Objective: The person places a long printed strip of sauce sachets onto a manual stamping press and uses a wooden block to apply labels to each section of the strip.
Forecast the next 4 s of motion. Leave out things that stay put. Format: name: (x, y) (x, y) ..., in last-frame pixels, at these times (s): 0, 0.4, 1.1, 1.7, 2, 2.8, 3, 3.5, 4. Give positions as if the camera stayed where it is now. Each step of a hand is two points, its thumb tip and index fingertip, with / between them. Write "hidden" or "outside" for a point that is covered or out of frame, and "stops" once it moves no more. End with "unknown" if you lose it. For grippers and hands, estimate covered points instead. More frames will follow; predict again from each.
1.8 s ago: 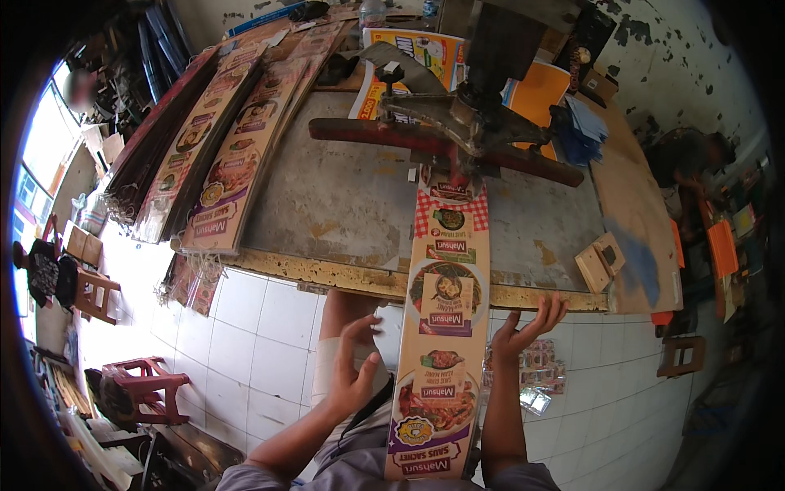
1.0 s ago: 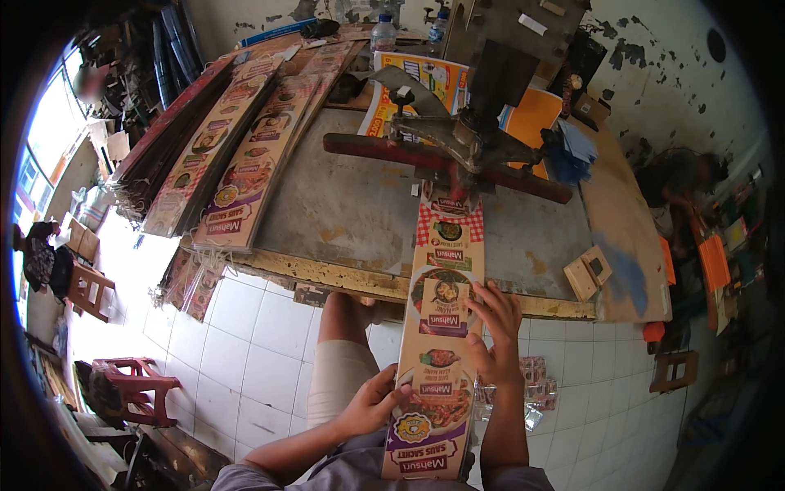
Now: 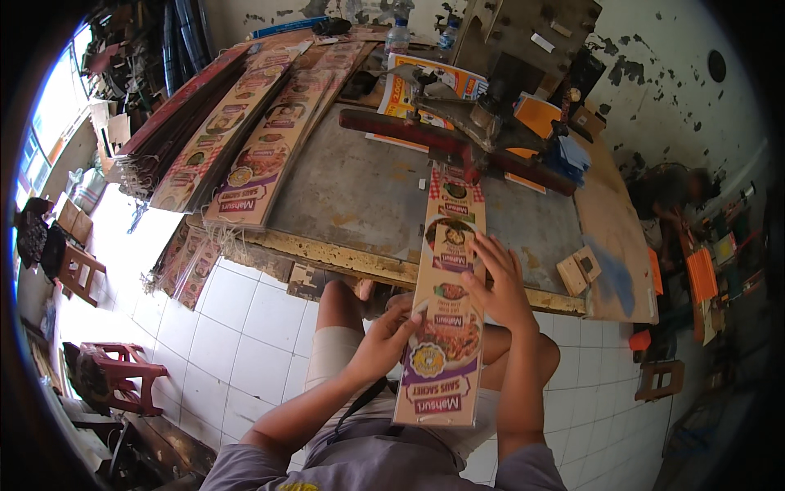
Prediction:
left hand: (416, 318)/(422, 309) (389, 288)/(383, 267) (414, 286)/(417, 256) stops

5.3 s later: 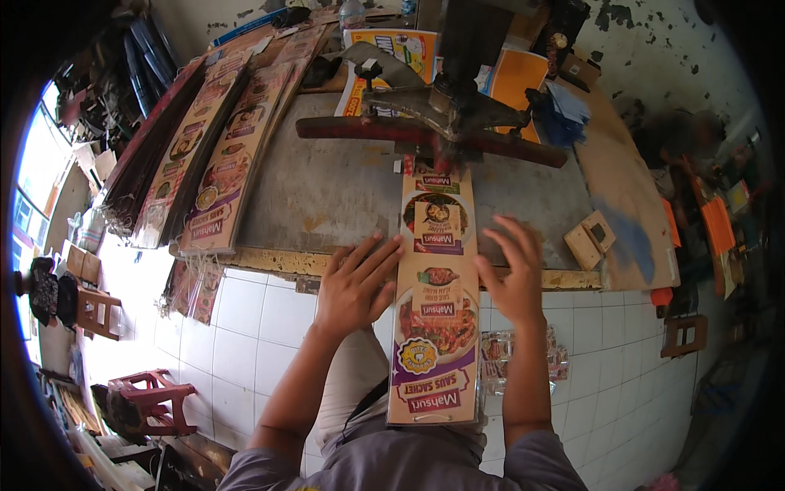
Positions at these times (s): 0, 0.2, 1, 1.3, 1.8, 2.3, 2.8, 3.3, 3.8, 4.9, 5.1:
wooden block with square cutout: (590, 239) (590, 239) (559, 247) stops
small clear plastic piece: hidden hidden hidden hidden hidden (620, 233) (614, 227) (649, 213) (573, 231) hidden hidden
left hand: (389, 283)/(395, 252) (381, 291)/(387, 264) (383, 287)/(384, 265) stops
right hand: (482, 260)/(494, 233) (571, 254)/(585, 240) (615, 240)/(619, 234) (610, 240)/(613, 236) (613, 238)/(614, 236) (620, 230)/(619, 234) (617, 229)/(618, 219) (648, 220)/(648, 212) (590, 243)/(581, 227) (564, 251)/(586, 213) (565, 251)/(586, 212)

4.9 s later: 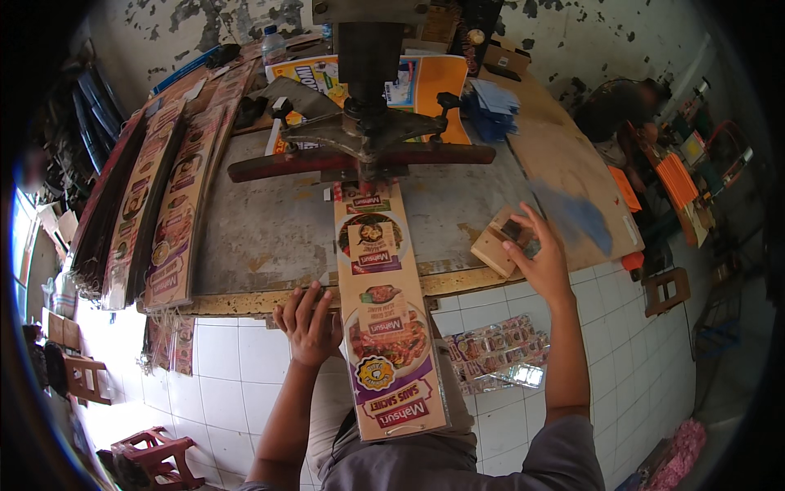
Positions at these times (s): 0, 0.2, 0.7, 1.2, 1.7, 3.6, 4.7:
wooden block with square cutout: (502, 242) (503, 242) (502, 241) (501, 243) (502, 242) (500, 239) (372, 214)
left hand: (334, 313)/(326, 293) (334, 313)/(327, 293) (333, 313)/(326, 293) (334, 312)/(324, 295) (333, 312)/(324, 294) (353, 313)/(354, 276) (359, 311)/(357, 276)
right hand: (507, 244)/(524, 202) (508, 244)/(523, 201) (507, 246)/(523, 202) (508, 252)/(545, 202) (508, 251)/(543, 200) (491, 273)/(499, 250) (382, 236)/(370, 212)

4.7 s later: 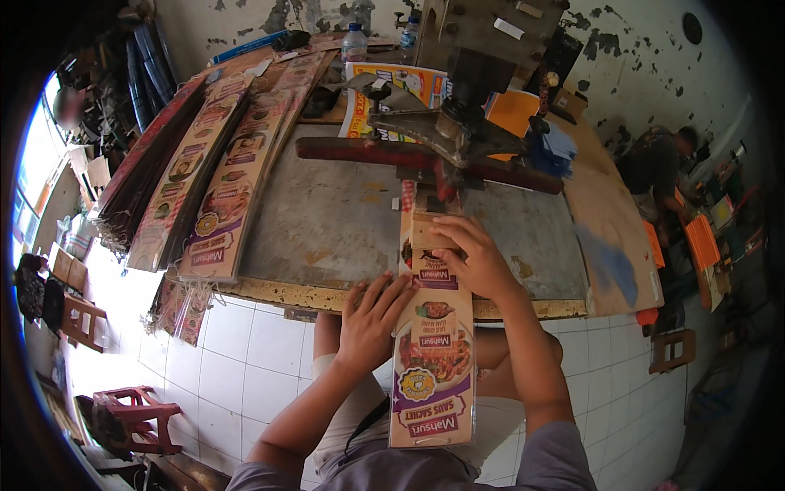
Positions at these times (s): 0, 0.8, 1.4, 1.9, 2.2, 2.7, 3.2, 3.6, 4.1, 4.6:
left hand: (404, 321)/(410, 287) (404, 324)/(409, 292) (400, 323)/(409, 290) (399, 324)/(406, 291) (392, 323)/(405, 289) (397, 321)/(402, 292) (391, 322)/(405, 287) (396, 322)/(403, 288) (374, 272)/(394, 236) (389, 239)/(408, 211)
right hand: (441, 254)/(435, 229) (444, 254)/(443, 235) (443, 252)/(443, 233) (475, 233)/(478, 221) (465, 243)/(465, 226) (462, 241)/(461, 224) (460, 242)/(461, 224) (461, 241)/(462, 223) (464, 242)/(466, 221) (468, 246)/(467, 222)

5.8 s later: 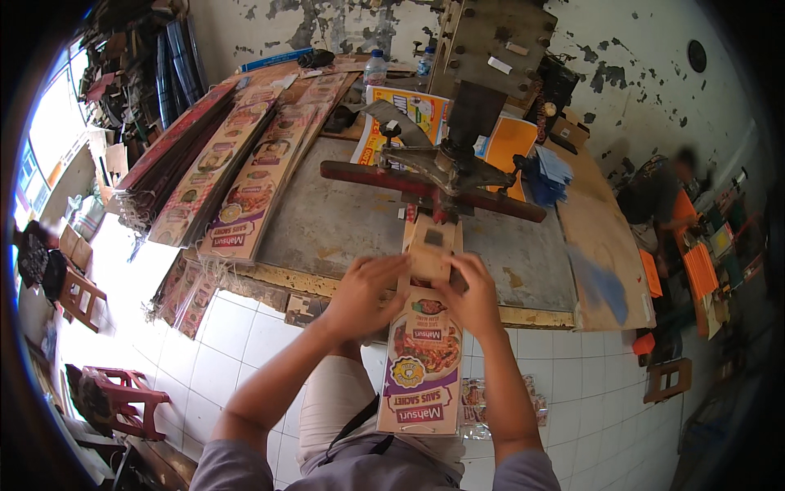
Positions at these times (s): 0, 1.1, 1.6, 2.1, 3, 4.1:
wooden block with square cutout: (430, 250) (565, 283) stops
left hand: (399, 300)/(406, 265) (325, 309)/(307, 292) (329, 309)/(306, 293) stops
right hand: (437, 285)/(445, 258) (485, 326)/(511, 318) stops

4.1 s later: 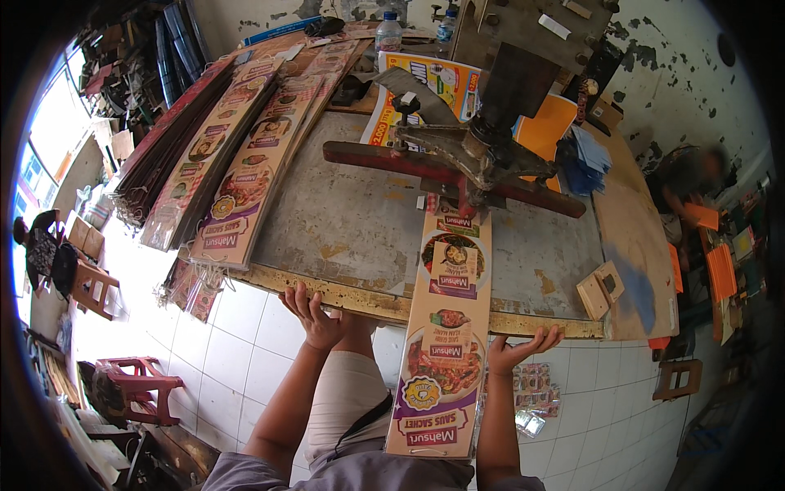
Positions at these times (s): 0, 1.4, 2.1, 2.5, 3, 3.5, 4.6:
left hand: (345, 301)/(314, 291) (345, 301)/(317, 293) (345, 301)/(317, 292) (344, 301)/(313, 290) (344, 302)/(313, 290) (343, 301)/(313, 289) (397, 401)/(401, 370)

